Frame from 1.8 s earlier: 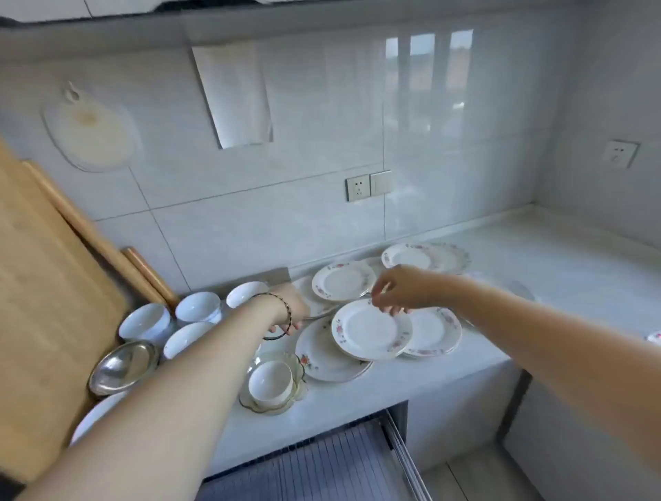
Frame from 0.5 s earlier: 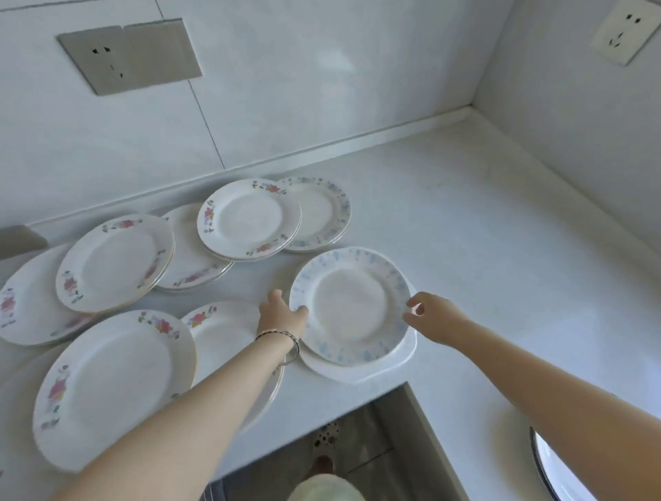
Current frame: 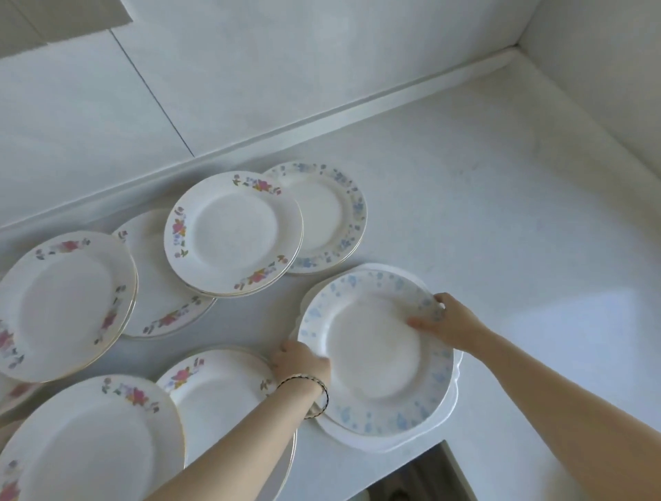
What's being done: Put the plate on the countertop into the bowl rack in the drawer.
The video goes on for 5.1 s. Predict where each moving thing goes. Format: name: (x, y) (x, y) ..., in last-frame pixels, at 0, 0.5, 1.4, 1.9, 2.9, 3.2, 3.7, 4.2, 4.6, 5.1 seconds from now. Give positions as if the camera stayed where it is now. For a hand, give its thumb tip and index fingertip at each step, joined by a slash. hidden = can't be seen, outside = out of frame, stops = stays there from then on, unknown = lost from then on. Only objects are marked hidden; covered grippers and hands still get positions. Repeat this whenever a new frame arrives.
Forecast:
stack of pale blue patterned plate and white platter: (376, 353) (444, 422) outside outside outside outside outside outside outside outside
left hand: (318, 360)/(298, 356) (370, 394)/(340, 375) outside outside outside outside outside outside outside outside
right hand: (405, 322)/(426, 302) (467, 358)/(487, 334) outside outside outside outside outside outside outside outside

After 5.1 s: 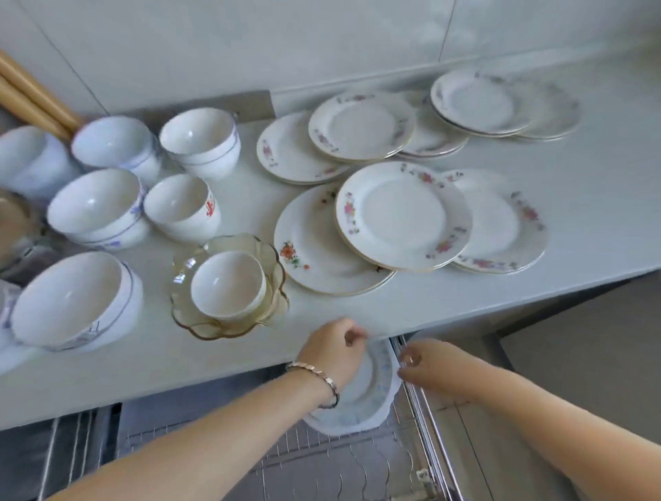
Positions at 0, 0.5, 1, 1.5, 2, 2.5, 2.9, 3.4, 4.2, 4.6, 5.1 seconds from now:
pink floral gold-rimmed plates: (403, 215) (403, 218) (414, 240) outside (344, 419) (346, 377) (345, 368) (357, 397) stops
pink floral gold-rimmed plates: (494, 221) (494, 221) (494, 221) (494, 221) (494, 221) (494, 221) (494, 221) (494, 221) (478, 223) (476, 234) (422, 362)
left hand: (356, 334)/(364, 330) (355, 247)/(336, 238) (365, 284)/(352, 265) outside (296, 457)/(299, 439) (301, 407)/(303, 399) (300, 402)/(300, 385) (309, 412)/(322, 405) (450, 260)/(444, 256) (457, 265)/(427, 245) (364, 415)/(338, 367)
right hand: (398, 366)/(400, 361) (453, 219)/(464, 216) (471, 257)/(474, 248) outside (385, 435)/(388, 419) (387, 401)/(389, 386) (385, 403)/(385, 384) (388, 428)/(390, 419) (536, 218)/(531, 198) (534, 233)/(524, 231) (495, 381)/(497, 356)

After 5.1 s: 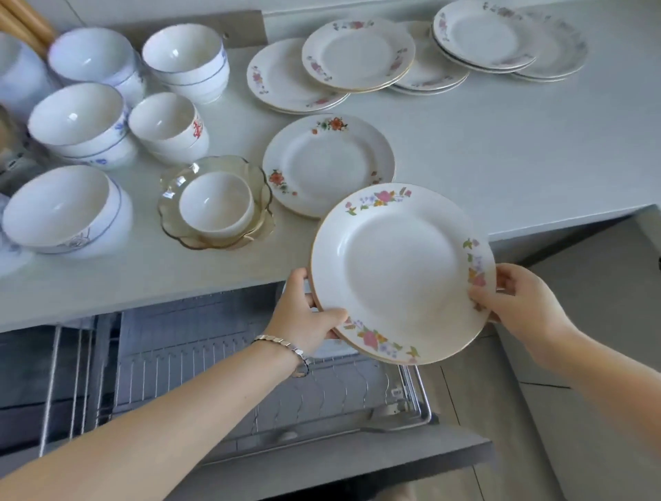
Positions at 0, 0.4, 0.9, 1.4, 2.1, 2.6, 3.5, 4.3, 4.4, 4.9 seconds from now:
pink floral gold-rimmed plates: (402, 274) (316, 391) (327, 319) (332, 302) (332, 298) (324, 290) stops
orange floral plates: (328, 163) (328, 163) (328, 163) (328, 163) (328, 163) (328, 163) (351, 180) (356, 384) (350, 380) (332, 320)
left hand: (344, 313)/(323, 273) (262, 426)/(253, 386) (291, 342)/(277, 322) (295, 323)/(283, 307) (306, 336)/(292, 317) (314, 255)/(325, 248) (323, 220)/(307, 211) (303, 411)/(290, 384) (301, 409)/(293, 384) (298, 347)/(289, 331)
right hand: (466, 289)/(471, 270) (374, 401)/(382, 385) (370, 328)/(370, 333) (372, 317)/(371, 321) (364, 335)/(363, 336) (380, 265)/(373, 262) (401, 179)/(399, 174) (412, 402)/(417, 394) (404, 394)/(404, 393) (369, 335)/(372, 336)

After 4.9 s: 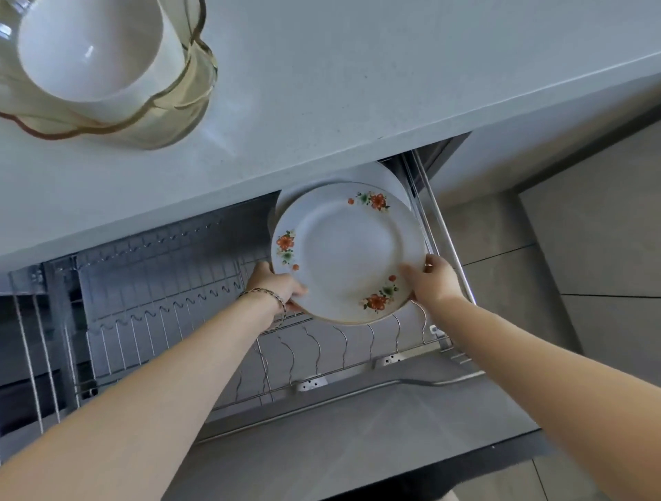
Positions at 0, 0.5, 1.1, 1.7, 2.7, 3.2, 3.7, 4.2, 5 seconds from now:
orange floral plates: (348, 252) (342, 220) (341, 219) (400, 240) stops
left hand: (304, 292)/(289, 271) (296, 258)/(287, 240) (317, 259)/(304, 252) (573, 52)/(591, 75) outside outside outside outside outside
right hand: (401, 266)/(404, 266) (405, 252)/(400, 239) (394, 251)/(393, 248) outside outside outside outside outside outside

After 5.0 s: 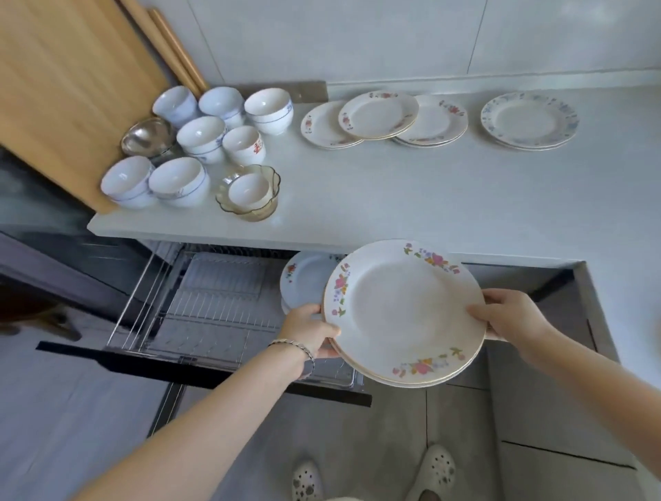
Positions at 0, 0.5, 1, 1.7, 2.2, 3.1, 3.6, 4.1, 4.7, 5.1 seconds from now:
pink floral gold-rimmed plates: (404, 312) (294, 324) (308, 304) (317, 291) (317, 292) (317, 278) stops
black-rimmed plate with red tulips: outside outside outside outside outside outside outside outside (628, 343) (390, 302)
left hand: (337, 336)/(343, 315) (237, 333)/(241, 316) (266, 305)/(271, 293) (284, 280)/(289, 278) (285, 293)/(287, 280) (315, 271)/(327, 272) (564, 315)/(575, 314) outside (584, 324)/(572, 290) (323, 284)/(329, 257)
right hand: (470, 312)/(462, 302) (342, 335)/(339, 327) (338, 310)/(341, 307) (342, 298)/(352, 291) (334, 303)/(344, 306) (360, 298)/(361, 296) outside outside outside (403, 312)/(410, 286)

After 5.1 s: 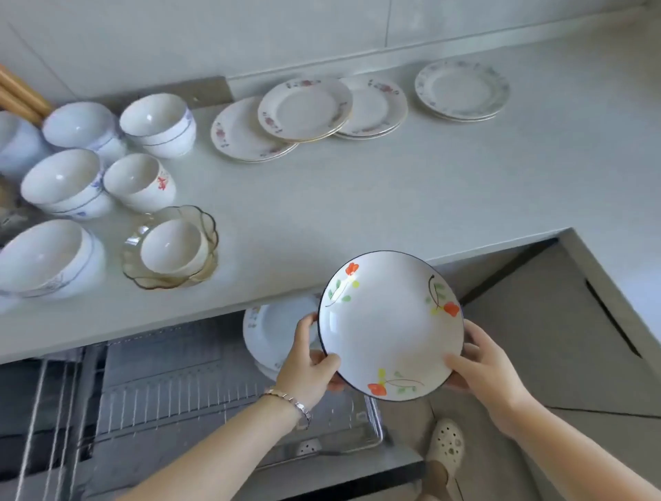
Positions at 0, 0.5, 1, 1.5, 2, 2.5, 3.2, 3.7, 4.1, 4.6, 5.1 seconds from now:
black-rimmed plate with red tulips: (390, 325) (315, 367) (317, 332) (315, 338) (305, 340) stops
blue floral plates: (462, 89) (462, 89) (462, 89) (462, 89) (462, 89) (462, 89) (462, 89) (469, 89) (489, 88) (575, 135) (450, 333)
left hand: (333, 358)/(326, 317) (251, 398)/(248, 368) (260, 343)/(253, 321) (259, 359)/(263, 347) (296, 354)/(308, 358) (459, 194)/(471, 192) (455, 106)/(444, 104) (442, 114)/(433, 107) (453, 112)/(445, 98) (524, 181)/(504, 156) (397, 403)/(373, 366)
right hand: (446, 361)/(438, 322) (331, 384)/(334, 353) (327, 337)/(330, 315) (320, 343)/(322, 337) (363, 337)/(364, 341) (576, 195)/(561, 206) (565, 92)/(555, 94) (509, 95)/(504, 100) (528, 105)/(524, 101) (636, 143)/(630, 135) (518, 328)/(509, 314)

